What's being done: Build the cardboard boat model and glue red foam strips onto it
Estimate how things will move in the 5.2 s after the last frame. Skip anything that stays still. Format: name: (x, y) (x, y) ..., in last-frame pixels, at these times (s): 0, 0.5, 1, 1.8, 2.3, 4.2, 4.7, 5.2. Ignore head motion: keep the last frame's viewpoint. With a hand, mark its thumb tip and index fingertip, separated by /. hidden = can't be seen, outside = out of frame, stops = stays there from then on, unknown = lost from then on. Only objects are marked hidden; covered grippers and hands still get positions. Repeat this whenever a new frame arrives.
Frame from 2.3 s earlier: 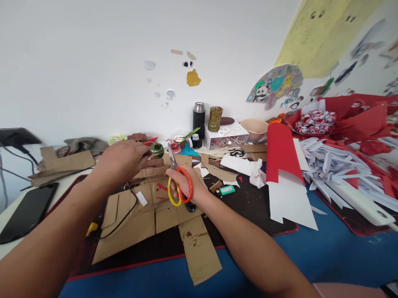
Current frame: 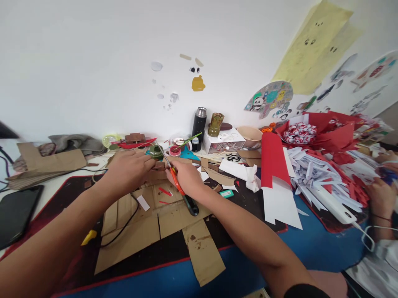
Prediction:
scissors with orange and yellow handles: (172, 171) (167, 168) (169, 168) (166, 168) (170, 167) (161, 166) stops
brown cardboard boat model: (157, 173) (155, 169) (153, 169) (152, 170) (152, 170) (149, 172) stops
right hand: (168, 171)/(169, 172) (166, 169)/(165, 166) (167, 167)/(166, 168) (166, 169)/(164, 169) (166, 167)/(164, 168) (164, 169)/(162, 169) stops

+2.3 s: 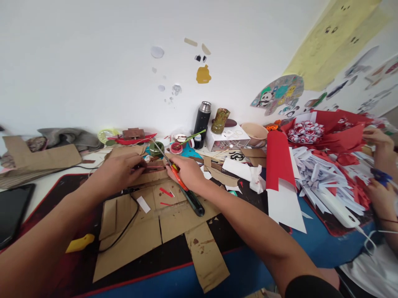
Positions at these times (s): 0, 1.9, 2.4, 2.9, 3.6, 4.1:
scissors with orange and yellow handles: (171, 166) (162, 165) stops

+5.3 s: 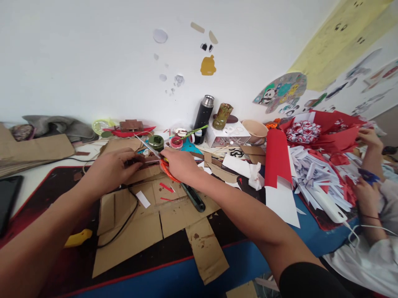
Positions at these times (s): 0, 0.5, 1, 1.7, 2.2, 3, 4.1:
scissors with orange and yellow handles: (161, 159) (161, 159) (161, 159) (172, 171) (189, 179) (184, 184) (184, 183)
red strip with white backing: (149, 162) (150, 162) hidden hidden (163, 160) (171, 161) hidden
brown cardboard boat model: (147, 171) (148, 171) (151, 171) (161, 166) (163, 163) (163, 163) hidden
left hand: (141, 162)/(144, 162) (142, 163)/(144, 163) (151, 161)/(153, 158) (165, 178)/(164, 179) (165, 164)/(160, 166) (174, 166)/(167, 168) (174, 163)/(167, 169)
right hand: (164, 160)/(161, 159) (164, 161)/(161, 159) (161, 162)/(159, 159) (169, 177)/(168, 174) (182, 182)/(175, 184) (170, 193)/(177, 193) (168, 189)/(182, 194)

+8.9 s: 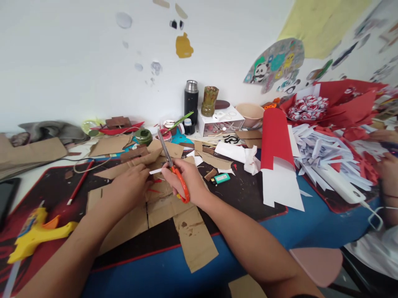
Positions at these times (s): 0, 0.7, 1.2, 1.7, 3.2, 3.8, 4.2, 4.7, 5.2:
scissors with orange and yellow handles: (173, 167) (172, 167) (173, 166) (171, 166) (170, 168) (168, 173) (164, 176) stops
red strip with white backing: (156, 171) (156, 172) (156, 172) (156, 173) (155, 175) (155, 172) (151, 173) stops
thin red foam strip: (155, 181) (155, 181) (155, 181) hidden (154, 184) (152, 176) (148, 177) (148, 177) (150, 174)
left hand: (150, 182)/(152, 182) (146, 182)/(148, 184) (141, 184)/(148, 185) unknown
right hand: (155, 172)/(162, 171) (155, 172)/(162, 171) (156, 172)/(162, 171) (157, 174)/(162, 172) (155, 176)/(162, 175) (156, 177)/(159, 177) (158, 180)/(160, 182) (162, 181)/(160, 182) (159, 181)/(159, 182)

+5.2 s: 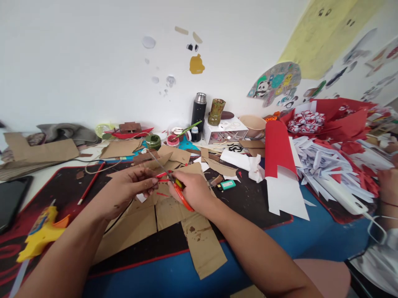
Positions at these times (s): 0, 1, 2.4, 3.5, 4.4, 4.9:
scissors with orange and yellow handles: (172, 180) (182, 171) stops
right hand: (169, 184)/(169, 185) (167, 176)/(172, 175) (168, 172)/(173, 177) (167, 175)/(168, 176) (169, 173)/(172, 176) (168, 174)/(171, 178)

